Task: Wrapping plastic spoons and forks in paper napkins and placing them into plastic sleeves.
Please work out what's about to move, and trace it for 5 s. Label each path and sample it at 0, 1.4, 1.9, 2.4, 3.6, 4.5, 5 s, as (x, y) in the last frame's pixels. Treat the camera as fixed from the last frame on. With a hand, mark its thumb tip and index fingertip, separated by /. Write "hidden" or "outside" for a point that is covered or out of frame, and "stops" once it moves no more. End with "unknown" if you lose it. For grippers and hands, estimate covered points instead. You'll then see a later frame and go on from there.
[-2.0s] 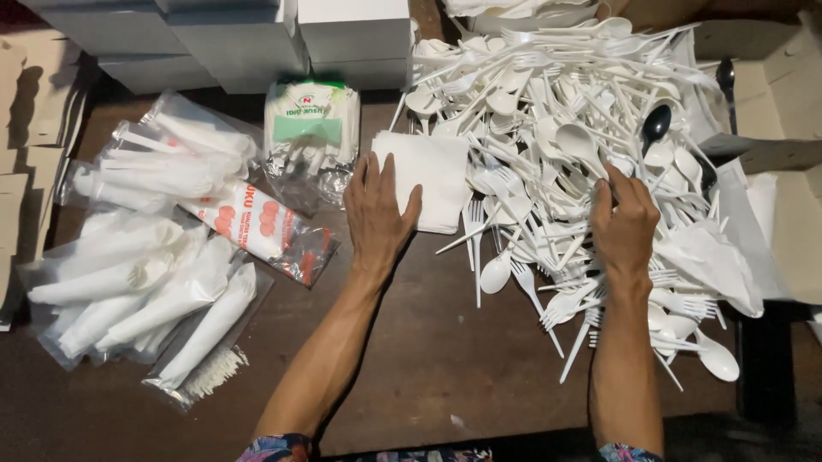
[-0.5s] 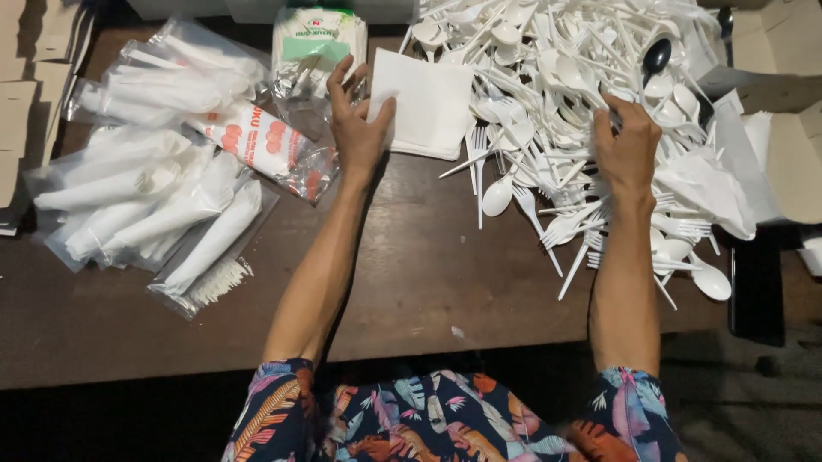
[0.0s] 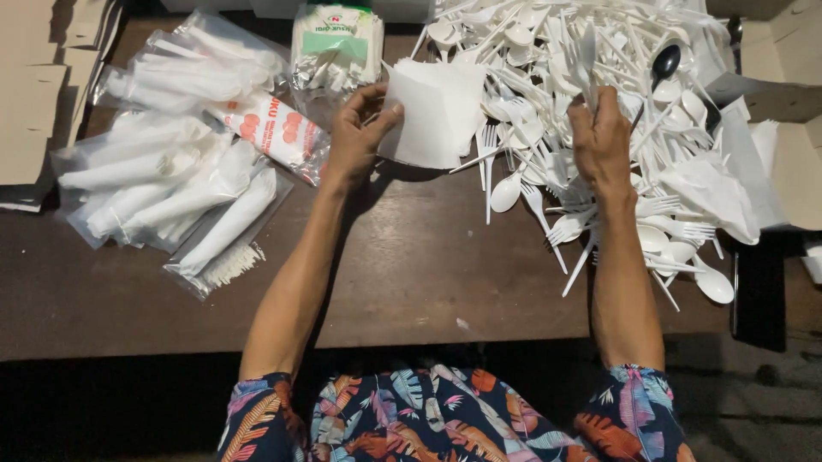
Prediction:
white paper napkin: (430, 115) (402, 215) (389, 229) stops
white plastic spoon: (591, 83) (450, 138) (442, 146) (436, 152) (440, 116) (376, 233) (380, 233)
white plastic fork: hidden (450, 148) (442, 153) (438, 157) (377, 143) stops
left hand: (400, 109)/(393, 91) (352, 172)/(347, 163) (380, 195)/(371, 178) (380, 195)/(371, 181) (349, 149)/(343, 134) (349, 146)/(346, 131) (353, 148)/(351, 134)
right hand: (579, 103)/(580, 104) (438, 187)/(457, 175) (436, 186)/(438, 179) (429, 179)/(448, 176) (453, 128)/(446, 109) (409, 220)/(398, 212) (410, 214)/(403, 200)

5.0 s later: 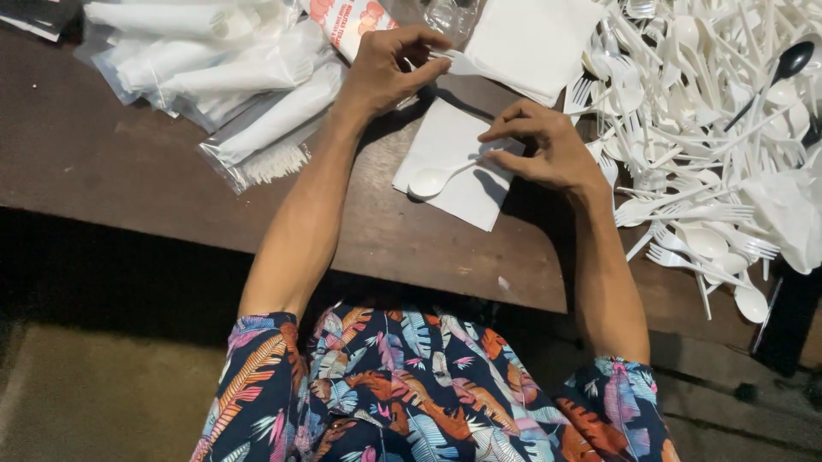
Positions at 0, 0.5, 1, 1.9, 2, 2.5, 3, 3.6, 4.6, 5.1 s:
white plastic fork: (480, 72) (507, 83) (457, 169) (464, 160) (465, 159) (462, 158) (456, 157) (476, 158) (480, 164) (480, 164)
left hand: (449, 63)/(451, 46) (476, 85)/(474, 72) (452, 94)/(447, 77) (448, 109)/(438, 94) (446, 110)/(436, 95) (440, 108)/(434, 94) (440, 101)/(429, 97) (457, 101)/(451, 96) (483, 108)/(476, 79) (451, 110)/(442, 105)
right hand: (488, 156)/(483, 139) (519, 103)/(522, 87) (476, 175)/(468, 160) (474, 167)/(470, 155) (472, 168)/(468, 156) (510, 144)/(505, 133) (508, 140)/(506, 127) (500, 148)/(499, 140) (496, 151)/(496, 115) (497, 149)/(499, 115)

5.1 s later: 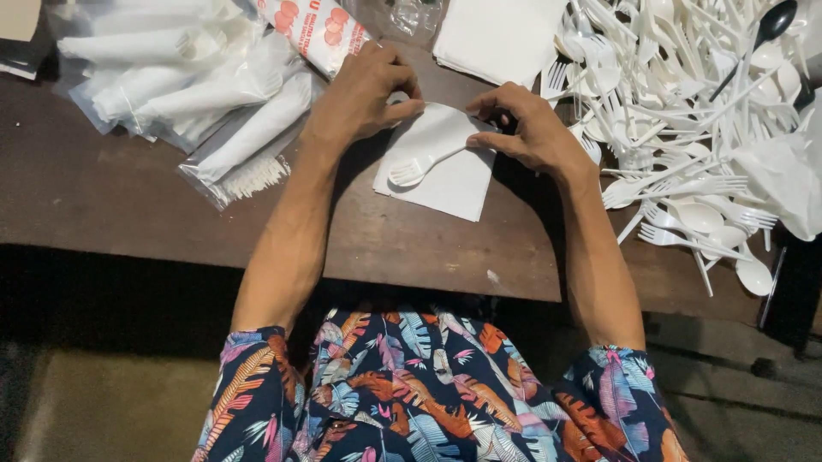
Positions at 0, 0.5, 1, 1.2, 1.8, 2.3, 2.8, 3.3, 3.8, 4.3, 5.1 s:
white paper napkin: (437, 162) (444, 176) (439, 168) (441, 171) (441, 172) (437, 176) (441, 176) (437, 179) (436, 172) (456, 78) (458, 50)
white plastic fork: (438, 157) (438, 157) (438, 157) (438, 157) (438, 157) (402, 172) (416, 171) hidden hidden hidden outside
left hand: (422, 108)/(413, 104) (458, 154)/(456, 150) (439, 131)/(435, 125) (449, 153)/(433, 142) (445, 163)/(428, 149) (445, 164)/(433, 149) (445, 165)/(433, 151) (443, 164)/(430, 149) (450, 159)/(445, 122) (448, 16)/outside (469, 40)/(451, 52)
right hand: (472, 143)/(470, 109) (474, 140)/(469, 125) (473, 143)/(474, 131) (475, 138)/(470, 132) (491, 126)/(476, 113) (461, 158)/(459, 144) (457, 154)/(449, 138) (457, 167)/(461, 147) (463, 155)/(465, 142) (487, 104)/(487, 87) (462, 89)/(470, 75)

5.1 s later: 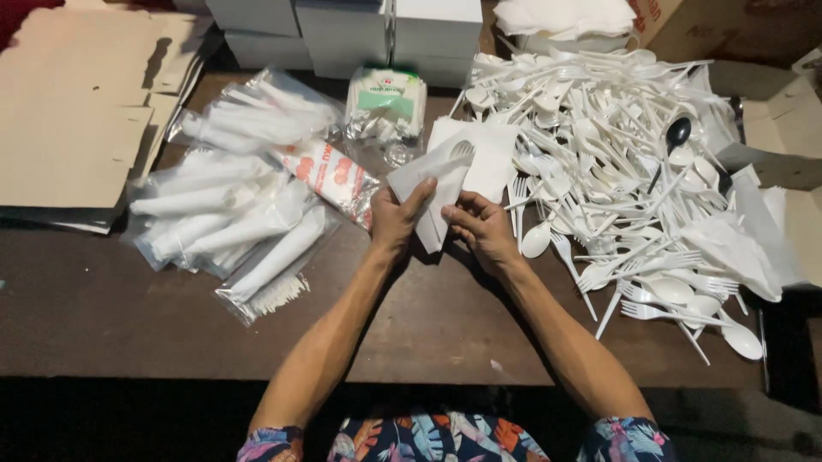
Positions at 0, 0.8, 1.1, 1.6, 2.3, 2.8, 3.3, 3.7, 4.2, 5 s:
white paper napkin: (432, 184) (439, 179) (460, 170) (461, 173) (446, 190) (477, 188) (465, 200) (469, 201) (460, 184) (475, 181)
white plastic fork: (450, 162) (464, 161) (488, 160) (492, 164) (476, 172) (483, 169) (491, 170) (491, 171) (469, 152) (491, 164)
left hand: (438, 177)/(427, 184) (451, 190)/(438, 203) (457, 213)/(444, 190) (455, 215)/(445, 195) (436, 182)/(426, 172) (478, 224)/(473, 196) (446, 209)/(445, 200) (452, 217)/(444, 200) (447, 203)/(444, 192) (464, 222)/(462, 210)
right hand: (440, 208)/(445, 197) (442, 206)/(450, 201) (459, 198)/(466, 196) (458, 198)/(468, 191) (454, 198)/(457, 204) (460, 206)/(465, 214) (472, 205)/(468, 199) (473, 230)/(471, 221) (518, 183)/(471, 179) (478, 195)/(476, 183)

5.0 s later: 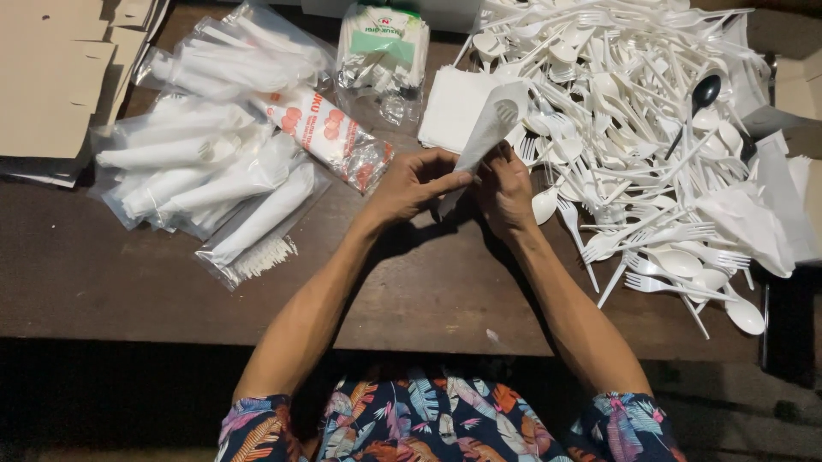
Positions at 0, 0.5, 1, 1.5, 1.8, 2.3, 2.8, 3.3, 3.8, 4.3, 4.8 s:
white paper napkin: (483, 139) (476, 133) (464, 131) (474, 136) (475, 140) (480, 141) (480, 139) (487, 147) (484, 147) (469, 161) (452, 193)
white plastic fork: (502, 119) (495, 109) (471, 90) (486, 97) (492, 100) (496, 107) (500, 115) (516, 122) (509, 126) (505, 139) hidden
left hand: (470, 184)/(468, 171) (464, 167)/(459, 154) (456, 156)/(452, 144) (465, 171)/(461, 156) (467, 173)/(461, 154) (472, 180)/(467, 161) (469, 180)/(463, 159) (467, 188)/(459, 170) (465, 178)/(461, 165) (451, 177)/(447, 157) (436, 206)/(435, 196)
right hand: (486, 154)/(484, 141) (479, 155)/(478, 139) (464, 165)/(468, 144) (478, 164)/(465, 148) (489, 152)/(473, 134) (483, 155)/(488, 140) (492, 153)/(481, 132) (485, 144)/(493, 129) (481, 148)/(488, 134) (490, 145)/(499, 137) (471, 181)/(484, 160)

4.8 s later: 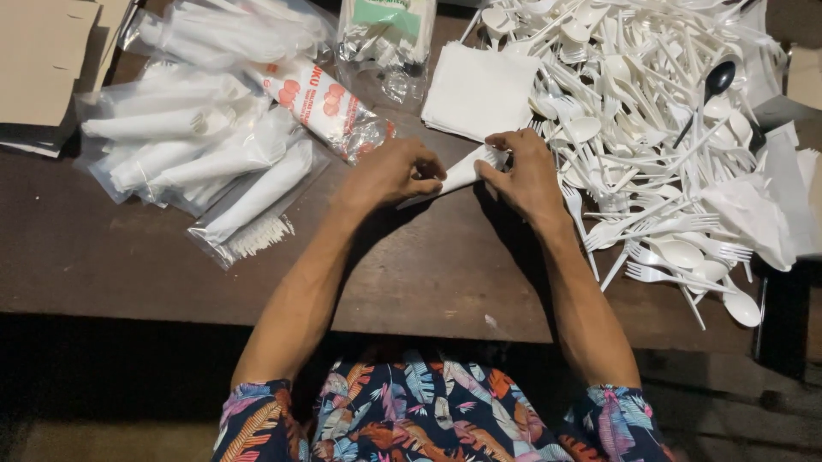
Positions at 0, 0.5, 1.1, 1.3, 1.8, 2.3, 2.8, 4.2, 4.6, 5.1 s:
white paper napkin: (457, 176) (437, 184) stops
red-printed pack of plastic sleeves: (322, 108) (312, 103) (298, 101) (291, 98) (299, 101) (312, 98) stops
clear plastic sleeve: hidden hidden hidden hidden hidden hidden (383, 122) (418, 184) (416, 192) (416, 193)
left hand: (441, 189)/(440, 178) (384, 138)/(364, 123) (362, 123)/(348, 121) (364, 117)/(345, 116) (333, 142)/(335, 99) (340, 146)/(340, 103) (341, 144)/(339, 105) (436, 145)/(433, 147) (433, 153)/(431, 147) (431, 151)/(427, 121)
right hand: (477, 164)/(491, 142) (443, 161)/(445, 147) (378, 140)/(368, 128) (372, 132)/(368, 125) (357, 125)/(368, 129) (365, 124)/(373, 126) (418, 101)/(411, 93) (456, 150)/(454, 137) (450, 175)/(449, 140) (459, 165)/(457, 135)

